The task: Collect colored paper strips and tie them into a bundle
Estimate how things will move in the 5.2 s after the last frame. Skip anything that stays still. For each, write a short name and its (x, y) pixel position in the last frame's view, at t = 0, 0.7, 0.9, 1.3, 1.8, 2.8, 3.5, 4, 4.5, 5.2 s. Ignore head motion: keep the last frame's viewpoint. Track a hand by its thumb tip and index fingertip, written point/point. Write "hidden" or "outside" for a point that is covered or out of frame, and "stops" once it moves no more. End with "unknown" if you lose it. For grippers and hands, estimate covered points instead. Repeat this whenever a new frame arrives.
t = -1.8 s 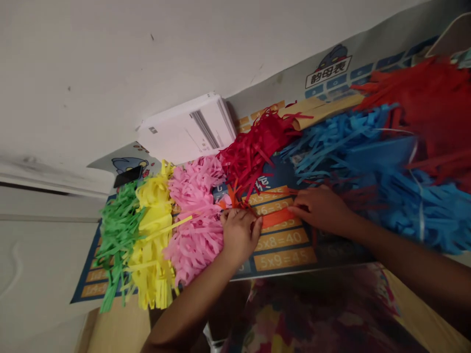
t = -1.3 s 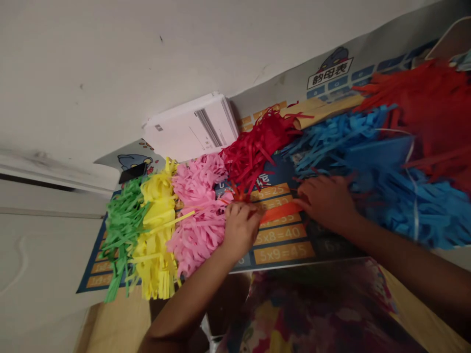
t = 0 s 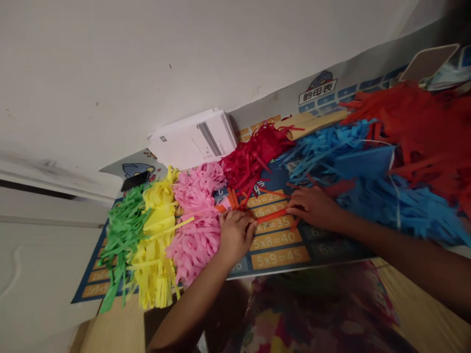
orange fringed paper tassel: (271, 216) (271, 215) (272, 215) (273, 220) (277, 220) (302, 295) (289, 264) (269, 263) (265, 273) (286, 259)
left hand: (254, 221)/(254, 223) (265, 225)/(268, 224) (269, 220)/(267, 221) (265, 226)/(266, 225) (261, 223)/(260, 227) (287, 282)/(297, 270) (297, 260)/(298, 257) (276, 244)/(271, 239) (266, 231)/(267, 234) (299, 248)/(301, 248)
right hand: (287, 208)/(290, 211) (279, 212)/(282, 219) (277, 211)/(281, 215) (285, 217)/(284, 220) (290, 213)/(294, 214) (295, 276)/(301, 279) (297, 245)/(299, 248) (311, 173)/(311, 175) (315, 173)/(315, 174) (309, 247)/(307, 243)

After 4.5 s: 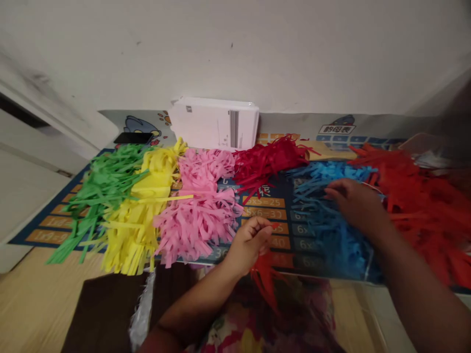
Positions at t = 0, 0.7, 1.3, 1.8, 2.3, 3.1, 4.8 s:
orange fringed paper tassel: (263, 263) (282, 257) (287, 251) (284, 251) (293, 261) (284, 255) (274, 263)
thin white ribbon: (379, 227) (379, 227) (379, 227) (379, 227) (379, 227) hidden (414, 259)
left hand: (276, 226)/(271, 230) (299, 250)/(299, 251) (296, 251)/(301, 246) (299, 254)/(300, 252) (305, 252)/(312, 252) (290, 231)/(294, 232) (306, 306)/(301, 313)
right hand: (322, 193)/(321, 194) (305, 252)/(303, 248) (303, 251)/(302, 249) (308, 250)/(303, 251) (318, 253)/(311, 252) unknown

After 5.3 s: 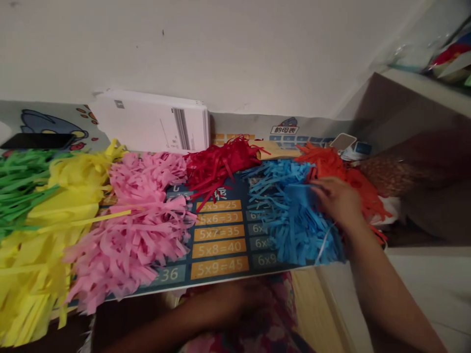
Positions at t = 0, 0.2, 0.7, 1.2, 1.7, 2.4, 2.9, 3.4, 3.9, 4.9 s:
blue fringed paper tassel: (301, 195) (300, 196) (306, 193) (317, 184) (324, 167) (323, 178) (337, 201) (322, 200) (310, 208) (360, 181)
right hand: (316, 185)/(315, 180) (298, 187)/(296, 187) (311, 178)/(311, 181) (334, 169)/(333, 171) (317, 187)/(316, 183) (316, 178)/(326, 181) (313, 183)/(328, 189) (306, 195)/(321, 203) (299, 202)/(312, 209) (413, 171)/(406, 175)

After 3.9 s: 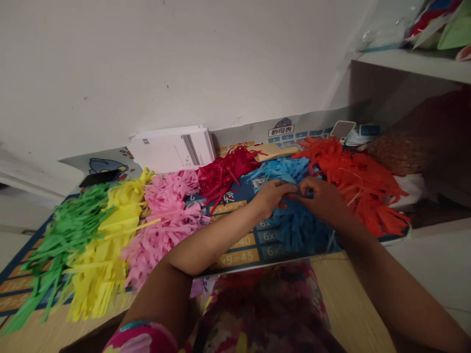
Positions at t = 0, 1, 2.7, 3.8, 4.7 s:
blue fringed paper tassel: (294, 194) (340, 164) (230, 230) (244, 243) (245, 240)
left hand: (298, 188)/(293, 190) (291, 180)/(289, 178) (201, 248)/(212, 230) (225, 250)/(227, 246) (230, 237)/(227, 244)
right hand: (289, 192)/(305, 197) (394, 146)/(392, 151) unknown

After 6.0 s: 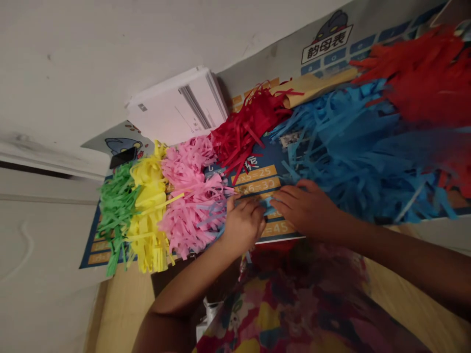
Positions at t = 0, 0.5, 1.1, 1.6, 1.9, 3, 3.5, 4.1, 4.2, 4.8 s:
left hand: (265, 216)/(267, 213) (256, 210)/(255, 214) (255, 217)/(260, 214) (257, 216)/(258, 219) (257, 209)/(255, 215) (270, 213)/(264, 208) (256, 212)/(257, 213) (256, 209)/(258, 207) (260, 211)/(265, 208) (267, 209)/(265, 209)
right hand: (287, 208)/(279, 205) (287, 198)/(292, 201) (298, 207)/(292, 209) (293, 204)/(295, 207) (289, 198)/(300, 204) (284, 203)/(287, 207) (294, 198)/(295, 201) (292, 196)/(292, 199) (289, 199)/(287, 203) (279, 202)/(280, 206)

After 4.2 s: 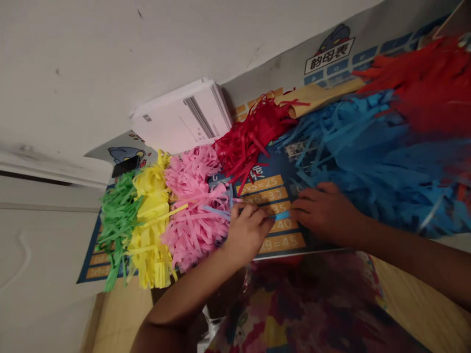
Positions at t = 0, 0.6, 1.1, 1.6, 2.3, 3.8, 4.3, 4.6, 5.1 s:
blue fringed paper tassel: (282, 215) (278, 215) (279, 216) (284, 215) (304, 266) (253, 268) (273, 244) (284, 252) (287, 245)
left hand: (267, 222)/(272, 219) (274, 220)/(272, 220) (263, 221)/(261, 224) (268, 224)/(274, 217) (278, 266)/(292, 257) (250, 221)/(254, 228) (278, 229)/(284, 227) (293, 234)/(297, 229) (295, 241)/(295, 231)
right hand: (298, 209)/(296, 214) (288, 213)/(288, 217) (299, 208)/(302, 210) (298, 208)/(296, 210) (292, 253)/(291, 253) (304, 154)/(307, 157) (293, 226)/(291, 221) (305, 233)/(304, 231) (307, 232)/(306, 223)

